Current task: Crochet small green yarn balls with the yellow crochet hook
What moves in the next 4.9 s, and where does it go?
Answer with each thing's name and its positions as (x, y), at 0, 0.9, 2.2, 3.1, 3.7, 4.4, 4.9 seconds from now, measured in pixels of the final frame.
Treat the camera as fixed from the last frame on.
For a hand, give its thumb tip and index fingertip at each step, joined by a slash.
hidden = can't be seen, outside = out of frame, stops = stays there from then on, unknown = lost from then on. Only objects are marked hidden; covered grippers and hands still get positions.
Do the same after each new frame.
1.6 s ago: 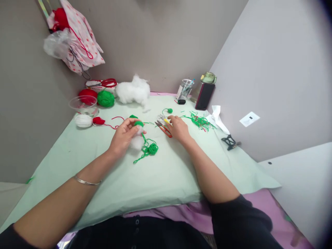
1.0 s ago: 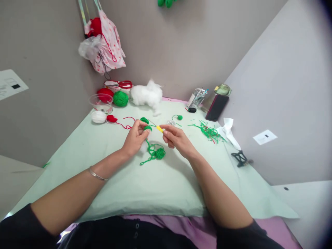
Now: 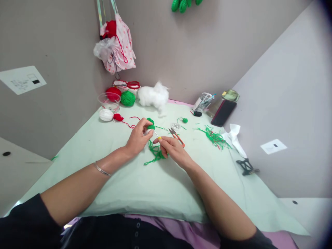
yellow crochet hook: (160, 139) (161, 141) (171, 135) (169, 145) (175, 147) (174, 150) (168, 144)
small green crochet ball with white stuffing: (151, 129) (155, 133) (159, 138) (157, 136) (158, 137) (156, 133) (156, 134)
left hand: (153, 132)/(151, 127) (156, 133)/(157, 131) (163, 130)/(164, 129) (162, 135)/(158, 130) (162, 134)/(161, 131) (157, 131)/(158, 128) (157, 134)/(160, 130)
right hand: (157, 139)/(154, 145) (155, 143)/(155, 146) (164, 134)/(167, 130) (165, 136)/(161, 140) (165, 136)/(162, 140) (162, 141)/(158, 148) (164, 138)/(159, 142)

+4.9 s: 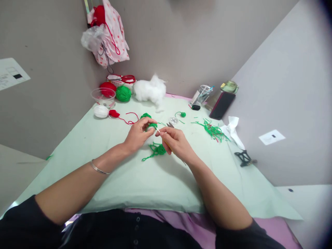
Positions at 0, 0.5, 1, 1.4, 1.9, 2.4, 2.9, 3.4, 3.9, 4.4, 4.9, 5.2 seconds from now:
yellow crochet hook: (165, 139) (170, 144) (160, 135) (171, 146) (175, 144) hidden hidden hidden hidden hidden (185, 137) (185, 137)
small green crochet ball with white stuffing: (153, 129) (153, 131) (155, 132) (154, 130) (151, 124) (157, 132) (157, 131) (161, 134) (160, 134) stops
left hand: (154, 129)/(157, 125) (153, 131)/(159, 127) (156, 128)/(161, 128) (153, 129)/(160, 128) (152, 123)/(154, 119) (160, 126)/(162, 122) (157, 125)/(155, 121) (162, 130)/(159, 126) (163, 131)/(157, 127) (160, 129)/(154, 126) stops
right hand: (160, 132)/(156, 137) (159, 133)/(157, 138) (159, 134)/(158, 138) (158, 133)/(155, 138) (163, 132)/(157, 135) (163, 130)/(159, 122) (174, 120)/(174, 129) (164, 128)/(168, 140) (163, 130)/(166, 136) (160, 131)/(163, 136) (160, 133)/(161, 139) (161, 132)/(165, 137)

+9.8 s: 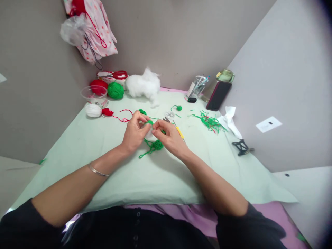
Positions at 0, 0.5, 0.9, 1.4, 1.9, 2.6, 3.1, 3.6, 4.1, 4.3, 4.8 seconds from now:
left hand: (155, 125)/(145, 123) (156, 126)/(147, 123) (152, 125)/(146, 124) (155, 125)/(146, 123) (155, 125)/(151, 122) (156, 123)/(151, 125) (156, 127)/(150, 123) (157, 129)/(153, 123) (153, 129)/(147, 125) stops
right hand: (152, 130)/(155, 133) (155, 125)/(159, 131) (154, 131)/(157, 132) (154, 131)/(155, 132) (161, 121)/(167, 129) (156, 129)/(158, 133) (154, 129)/(158, 135) (153, 127)/(161, 132) (154, 135)/(155, 136) stops

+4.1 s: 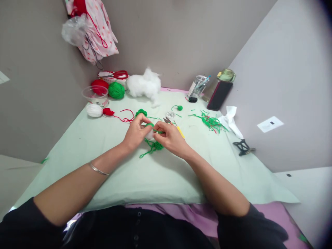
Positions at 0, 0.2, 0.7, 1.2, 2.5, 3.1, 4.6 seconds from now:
left hand: (153, 129)/(148, 124) (154, 127)/(150, 124) (156, 128)/(148, 123) (158, 124)/(152, 125) (152, 127)/(147, 124) (157, 127)/(151, 126) (154, 124)/(149, 124)
right hand: (154, 135)/(156, 135) (156, 131)/(158, 134) (155, 133)/(157, 135) (158, 128)/(162, 132) (152, 129)/(156, 136) (156, 127)/(159, 133) (153, 127)/(157, 132)

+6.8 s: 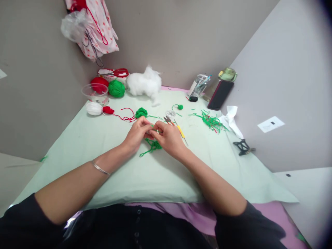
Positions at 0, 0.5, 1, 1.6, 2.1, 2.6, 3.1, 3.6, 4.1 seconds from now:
right hand: (151, 133)/(156, 135) (157, 125)/(159, 130) (153, 123)/(159, 131) (153, 129)/(155, 135) (161, 120)/(166, 127) (154, 126)/(157, 133) (156, 127)/(158, 134) stops

